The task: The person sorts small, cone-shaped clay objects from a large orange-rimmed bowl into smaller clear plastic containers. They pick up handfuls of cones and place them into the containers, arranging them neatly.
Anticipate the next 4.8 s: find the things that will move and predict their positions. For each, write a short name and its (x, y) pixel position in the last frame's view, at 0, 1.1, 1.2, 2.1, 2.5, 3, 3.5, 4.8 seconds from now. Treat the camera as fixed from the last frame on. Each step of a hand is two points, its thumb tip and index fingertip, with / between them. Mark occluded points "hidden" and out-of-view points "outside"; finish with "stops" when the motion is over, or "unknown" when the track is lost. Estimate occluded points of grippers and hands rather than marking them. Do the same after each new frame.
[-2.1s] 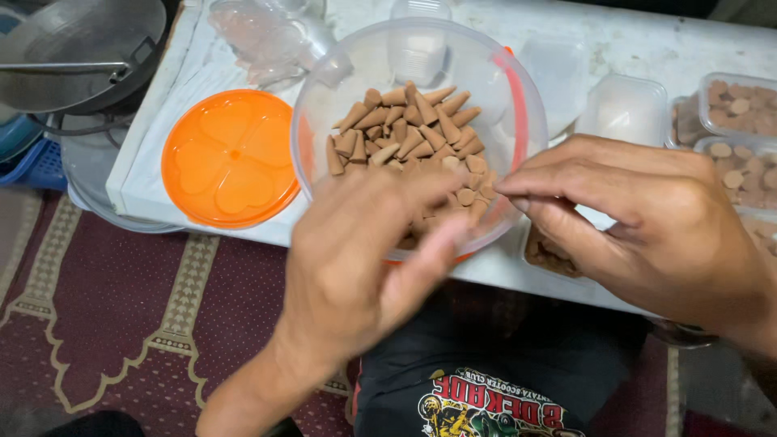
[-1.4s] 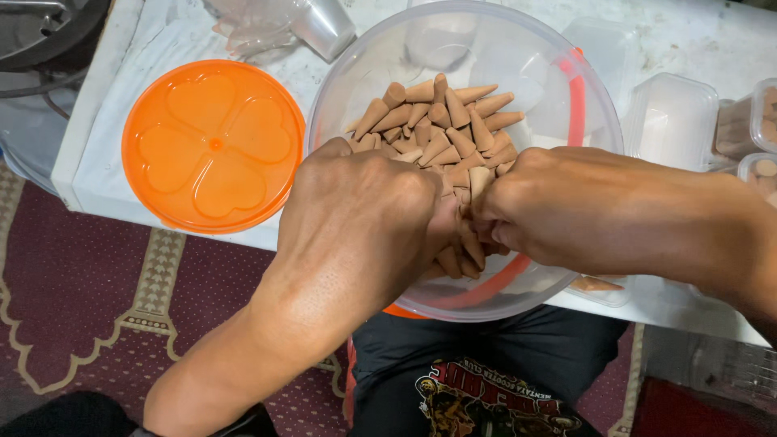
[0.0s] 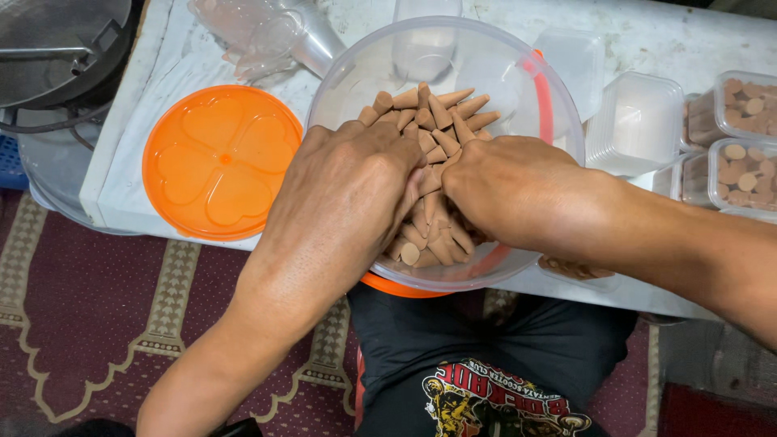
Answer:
brown clay cone: hidden (659, 246) (647, 255) (578, 240) (582, 239) hidden hidden hidden
left hand: (413, 169)/(397, 184) (681, 304)/(646, 346) (674, 331)/(680, 348) (566, 286)/(578, 232) (564, 287)/(581, 231) (577, 305)/(600, 237) (584, 381)/(599, 331) (385, 206)/(399, 200)
right hand: (493, 197)/(494, 220) (668, 238)/(667, 228) (660, 259)/(663, 244) (589, 245)/(579, 240) (600, 246)/(588, 241) (632, 239)/(606, 226) (586, 204)/(565, 194) (472, 198)/(503, 187)

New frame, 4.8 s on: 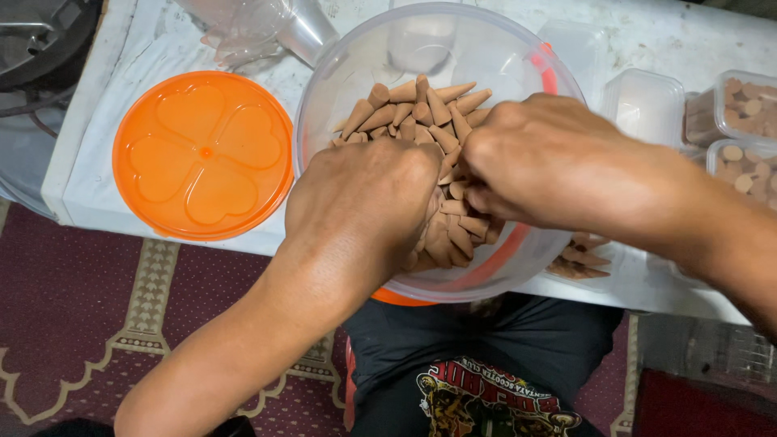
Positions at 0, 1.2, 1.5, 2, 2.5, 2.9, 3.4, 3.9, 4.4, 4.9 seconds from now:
brown clay cone: hidden (652, 260) (600, 255) (583, 254) (579, 255) hidden hidden hidden hidden hidden
left hand: (390, 203)/(405, 197) (623, 286)/(654, 258) (565, 285)/(585, 227) (561, 279)/(584, 219) (563, 277)/(586, 219) (564, 281)/(587, 217) (586, 292)/(591, 209) (580, 278)/(588, 235) (586, 278)/(590, 252) (583, 274)/(586, 248)
right hand: (481, 195)/(514, 184) (647, 265)/(646, 249) (596, 265)/(599, 259) (588, 262)/(583, 262) (605, 259)/(577, 253) (618, 257)/(587, 236) (649, 250)/(629, 244) (631, 269)/(621, 244) (662, 286)/(626, 244) (655, 279)/(631, 240)

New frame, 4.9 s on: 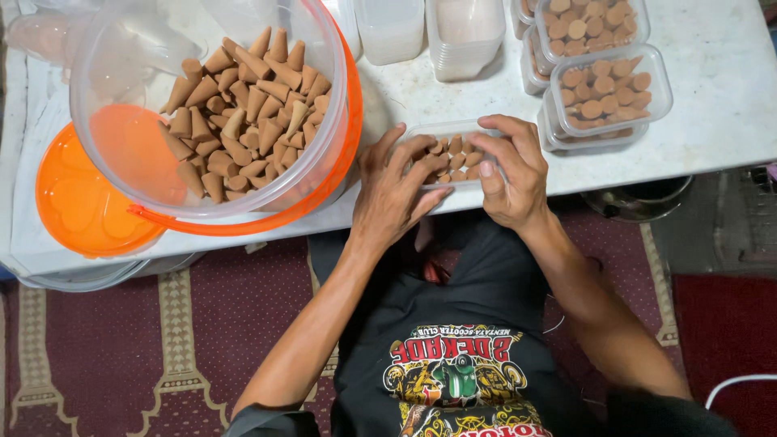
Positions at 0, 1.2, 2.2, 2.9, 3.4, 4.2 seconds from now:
left hand: (449, 185)/(444, 159) (266, 225)/(268, 190) (81, 166)/(105, 182) (160, 156)/(156, 181) (154, 158)/(152, 181) (136, 150)/(135, 175)
right hand: (489, 164)/(469, 137) (274, 55)/(269, 46) (199, 154)/(226, 192) (252, 130)/(236, 150) (281, 130)/(280, 133) (268, 192)/(264, 210)

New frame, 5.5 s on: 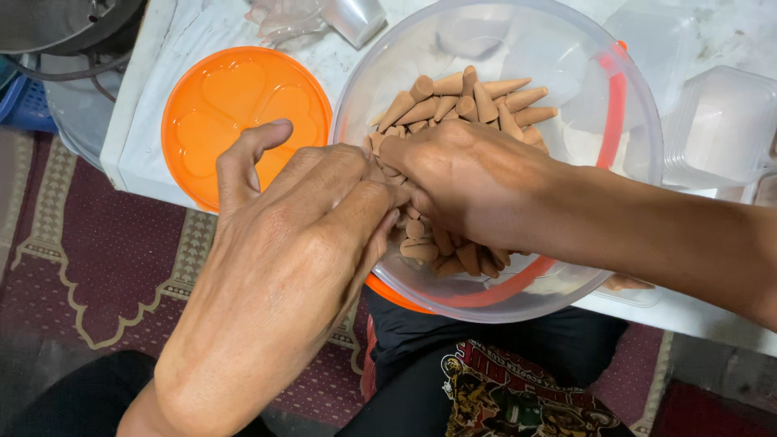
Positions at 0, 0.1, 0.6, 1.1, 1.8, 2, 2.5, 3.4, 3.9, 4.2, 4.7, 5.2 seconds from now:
brown clay cone: hidden hidden hidden hidden (626, 203) (757, 229) (689, 262) hidden hidden hidden hidden hidden
left hand: (383, 206)/(392, 214) (386, 211)/(373, 235) (420, 219)/(413, 223) (420, 200)/(404, 211) (549, 246)/(519, 244) (687, 283)/(685, 286) (665, 320)/(696, 269) (617, 291)/(624, 242) (607, 290)/(621, 242) (612, 297)/(633, 233) outside/(691, 348) (381, 202)/(387, 177)
right hand: (430, 192)/(418, 203) (443, 203)/(420, 229) (485, 172)/(479, 181) (434, 183)/(446, 179) (649, 232)/(625, 198) (770, 256)/outside (695, 273)/(684, 267) (640, 264)/(645, 259) (660, 259)/(652, 255) (665, 261)/(661, 270) (698, 250)/(697, 233) (419, 198)/(433, 216)

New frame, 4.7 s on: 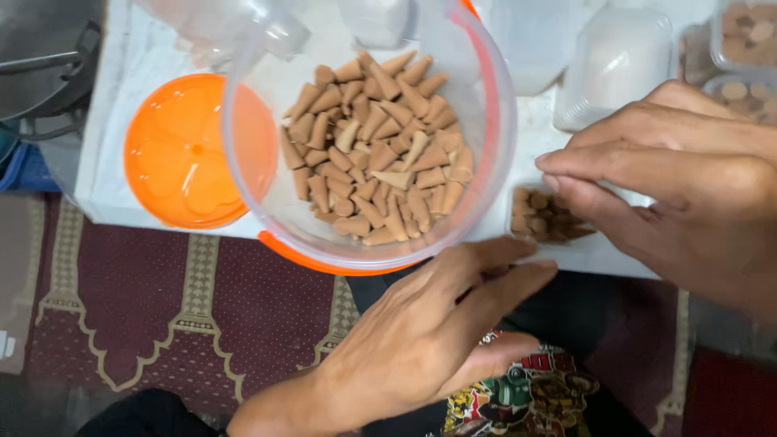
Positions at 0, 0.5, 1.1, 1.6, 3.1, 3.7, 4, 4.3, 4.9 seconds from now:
brown clay cone: hidden hidden hidden (476, 163) (566, 220) (567, 224) stops
left hand: (531, 353)/(542, 266) (257, 181)/(261, 158) (250, 175)/(253, 149) (398, 186)/(394, 170) (547, 242)/(571, 207) (553, 242)/(556, 209) (552, 245)/(549, 209) (548, 243)/(549, 209) (555, 250)/(555, 198)
right hand: (546, 180)/(543, 165) (327, 182)/(344, 196) (319, 184)/(302, 191) (495, 164)/(484, 140) (572, 228)/(567, 221) (607, 230)/(572, 216) (610, 229)/(581, 216) (595, 225)/(566, 214) (593, 227)/(571, 221)

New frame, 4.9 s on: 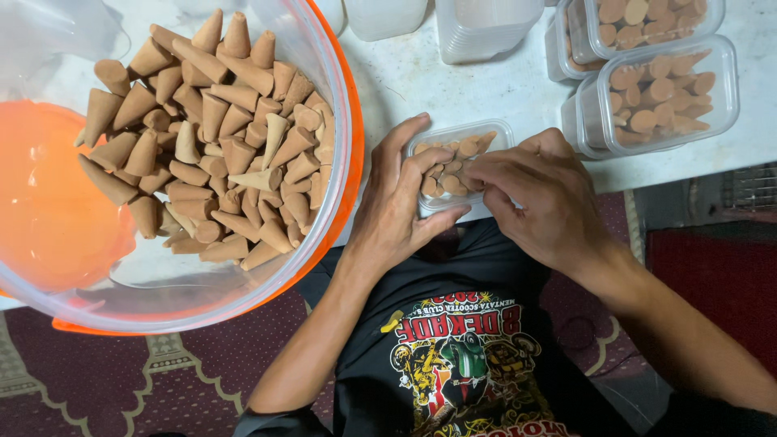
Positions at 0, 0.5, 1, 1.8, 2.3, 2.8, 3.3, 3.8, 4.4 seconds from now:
brown clay cone: hidden hidden hidden hidden (187, 166) (553, 126) (518, 143) (482, 150) hidden
left hand: (466, 207)/(447, 153) (477, 249)/(455, 187) (19, 423)/outside outside/(18, 223) (133, 239)/(142, 186) (538, 211)/(532, 179) (448, 156)/(440, 111) (469, 172)/(443, 104) (457, 169)/(462, 157)
right hand: (496, 173)/(470, 174) (495, 157)/(480, 157) (114, 225)/(78, 208) (145, 163)/(145, 173) (199, 201)/(173, 140) (539, 153)/(545, 123) (522, 159)/(526, 131) (484, 159)/(487, 155) (479, 155)/(483, 160)

